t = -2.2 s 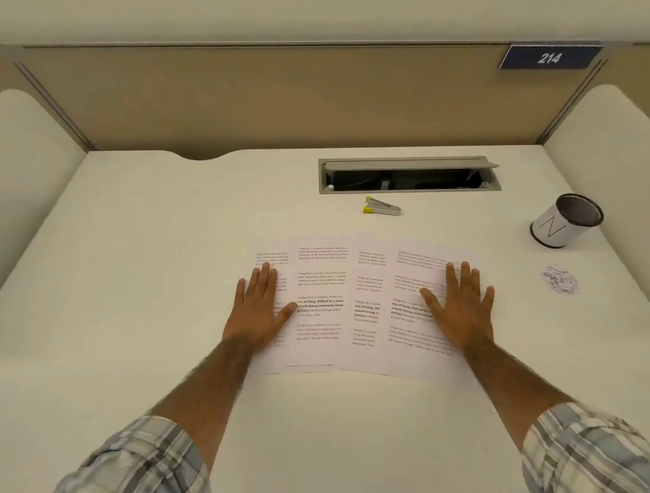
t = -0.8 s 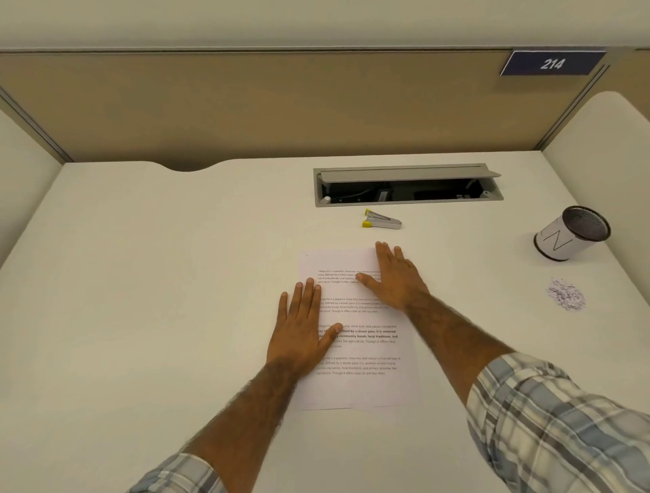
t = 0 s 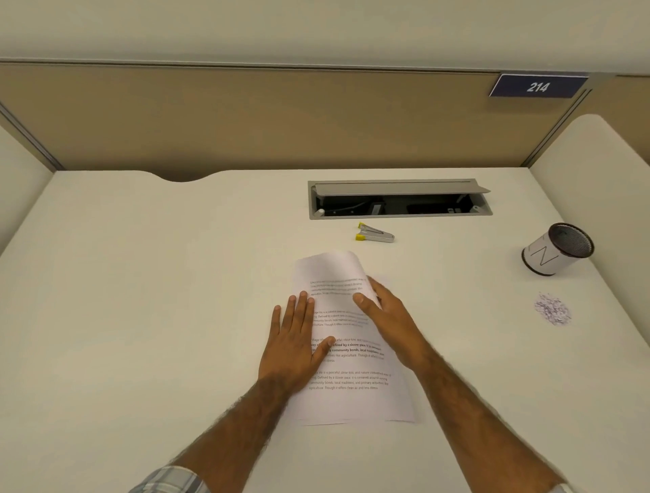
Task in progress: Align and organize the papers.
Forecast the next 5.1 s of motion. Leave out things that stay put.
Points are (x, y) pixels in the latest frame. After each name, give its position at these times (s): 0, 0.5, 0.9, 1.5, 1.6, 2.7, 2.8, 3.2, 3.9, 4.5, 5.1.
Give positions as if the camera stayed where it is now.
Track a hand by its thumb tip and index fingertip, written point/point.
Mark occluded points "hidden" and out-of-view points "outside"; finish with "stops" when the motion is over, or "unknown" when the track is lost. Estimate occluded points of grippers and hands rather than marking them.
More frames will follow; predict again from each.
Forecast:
stack of printed papers: (347, 341) (348, 342) (349, 342) (361, 293) (366, 291) (380, 294) (375, 302) (376, 296) (378, 278) (381, 237) (392, 277)
left hand: (332, 335)/(309, 297) (331, 337)/(309, 297) (330, 336)/(309, 298) (321, 287)/(323, 280) (325, 282)/(327, 273) (346, 282)/(352, 267) (346, 283)/(350, 269) (346, 283)/(347, 267) (338, 258)/(346, 245) (333, 241)/(328, 211) (327, 287)/(329, 269)
right hand: (352, 295)/(354, 279) (365, 306)/(379, 277) (372, 299)/(377, 289) (404, 293)/(399, 280) (409, 288)/(405, 276) (431, 288)/(425, 268) (433, 288)/(427, 264) (426, 280)/(423, 264) (430, 289)/(426, 286) (435, 292)/(439, 262) (459, 288)/(462, 271)

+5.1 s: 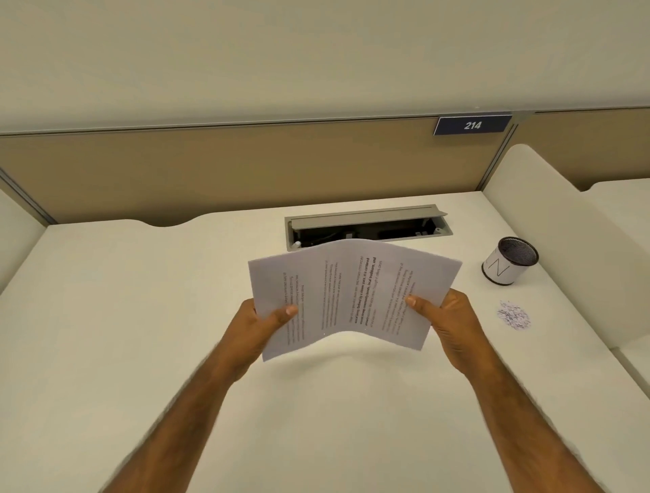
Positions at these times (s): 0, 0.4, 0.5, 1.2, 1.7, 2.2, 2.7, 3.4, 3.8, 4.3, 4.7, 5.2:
stack of printed papers: (350, 293) (343, 297) (342, 296) (347, 315) (347, 310) (345, 314) (346, 311) (354, 270) (355, 277) (344, 290) (339, 302) (341, 305)
left hand: (293, 305)/(296, 291) (283, 303)/(284, 289) (282, 304)/(284, 291) (294, 324)/(295, 313) (291, 310)/(292, 305) (291, 310)/(295, 303) (294, 312)/(298, 304) (295, 292)/(293, 274) (301, 287)/(310, 280) (311, 288)/(318, 275) (317, 296)/(316, 283) (317, 293)/(317, 281)
right hand: (410, 297)/(410, 282) (400, 301)/(402, 285) (399, 301)/(401, 284) (406, 320)/(402, 304) (414, 314)/(407, 300) (409, 307)/(406, 294) (410, 305)/(404, 296) (380, 303)/(384, 282) (394, 293)/(393, 277) (383, 297)/(379, 286) (379, 299)/(378, 284) (384, 294)/(380, 282)

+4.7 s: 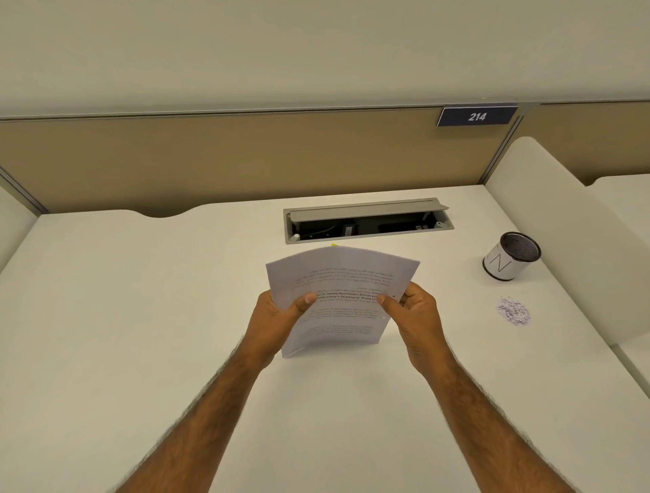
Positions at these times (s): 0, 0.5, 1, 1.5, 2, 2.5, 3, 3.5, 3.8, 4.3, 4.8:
stack of printed papers: (339, 298) (341, 301) (340, 294) (319, 232) (339, 267) (334, 300) (340, 312) (341, 317) (338, 312) (332, 290) (346, 273)
left hand: (317, 291)/(316, 278) (317, 289)/(317, 276) (313, 284)/(312, 274) (275, 241)/(269, 216) (247, 268)/(264, 259) (279, 309)/(282, 293) (291, 316)/(290, 304) (286, 315)/(288, 306) (283, 311)/(287, 302) (279, 288)/(282, 282) (292, 296)/(294, 276)
right hand: (379, 295)/(379, 280) (385, 290)/(382, 277) (383, 297)/(378, 287) (381, 308)/(383, 284) (404, 295)/(406, 276) (398, 304)/(397, 292) (400, 314)/(400, 297) (406, 313)/(402, 299) (407, 312)/(402, 295) (410, 299)/(419, 292) (368, 297)/(372, 278)

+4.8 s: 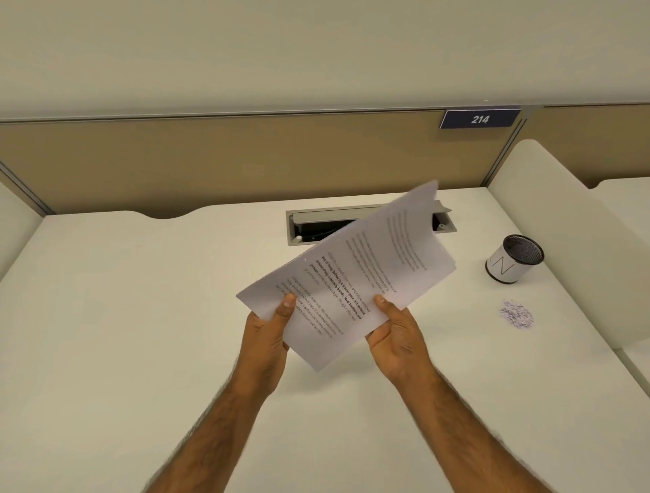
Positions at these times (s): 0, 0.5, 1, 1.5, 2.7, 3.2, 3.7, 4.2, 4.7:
stack of printed papers: (348, 275) (351, 283) (349, 292) (349, 310) (323, 257) (323, 234) (349, 260) (344, 297) (344, 312)
left hand: (294, 298)/(297, 278) (292, 294)/(301, 285) (313, 291)/(322, 277) (322, 305)/(325, 288) (281, 260)/(274, 231) (280, 251)/(266, 218) (264, 271)/(267, 260) (290, 311)/(290, 300) (291, 319)/(293, 309)
right hand: (370, 299)/(375, 280) (387, 295)/(386, 281) (384, 301)/(382, 287) (384, 303)/(383, 287) (407, 305)/(404, 301) (390, 286)/(390, 271) (417, 284)/(417, 264) (401, 304)/(399, 291) (405, 308)/(405, 295)

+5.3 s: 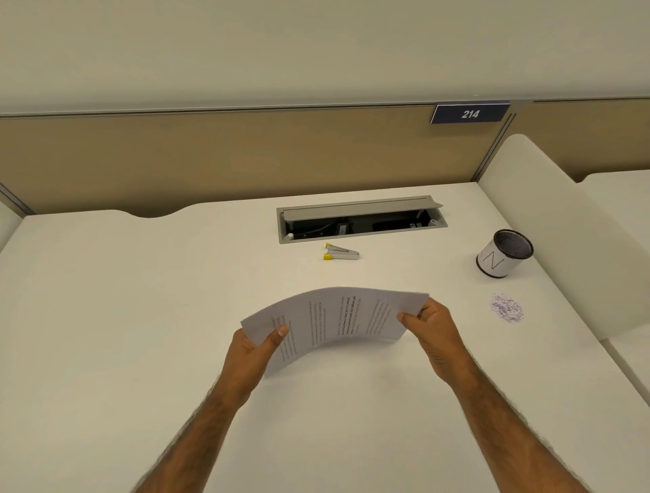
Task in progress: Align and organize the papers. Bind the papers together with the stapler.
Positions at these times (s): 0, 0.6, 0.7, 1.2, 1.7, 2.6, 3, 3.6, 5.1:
stack of printed papers: (333, 316) (336, 311) (336, 308) (348, 321) (337, 320) (337, 319) (322, 320) (323, 317) (338, 279)
small grey and yellow stapler: (341, 253) (341, 253) (341, 253) (341, 253) (341, 253) (341, 253) (341, 253) (336, 251) (318, 406)
left hand: (283, 327)/(285, 315) (287, 322)/(288, 309) (290, 317)/(290, 308) (291, 317)/(296, 311) (278, 317)/(284, 312) (281, 317)/(288, 316) (273, 318)/(280, 318) (276, 315)/(281, 316) (289, 297)/(295, 287)
right hand: (399, 314)/(395, 300) (395, 312)/(394, 298) (396, 311)/(394, 298) (405, 302)/(399, 291) (390, 290)/(383, 280) (384, 289)/(377, 282) (381, 249)/(383, 259) (335, 261)/(335, 243) (325, 362)/(297, 382)

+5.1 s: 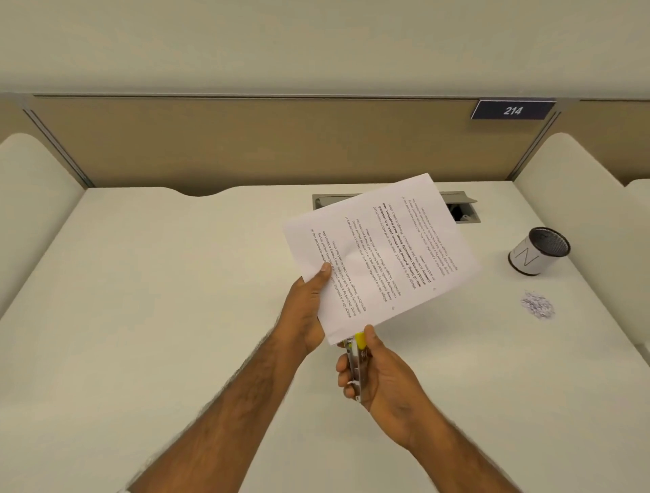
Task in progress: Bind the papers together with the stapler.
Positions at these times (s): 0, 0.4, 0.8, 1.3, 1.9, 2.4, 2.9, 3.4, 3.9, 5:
stack of printed papers: (379, 256) (380, 263) (387, 267) (389, 267) (389, 267) (390, 268) (388, 268) (382, 261) (380, 260) (377, 269)
small grey and yellow stapler: (357, 367) (360, 366) (364, 373) (359, 369) (360, 369) (363, 372) (363, 369) (360, 363) (362, 366) (374, 371)
right hand: (366, 327)/(337, 346) (367, 326)/(345, 345) (352, 334)/(341, 337) (347, 331)/(339, 327) (347, 331)/(340, 326) (350, 333)/(343, 327) (350, 329)/(339, 328) (357, 326)/(334, 337) (341, 344)/(338, 343) (352, 338)/(360, 324)

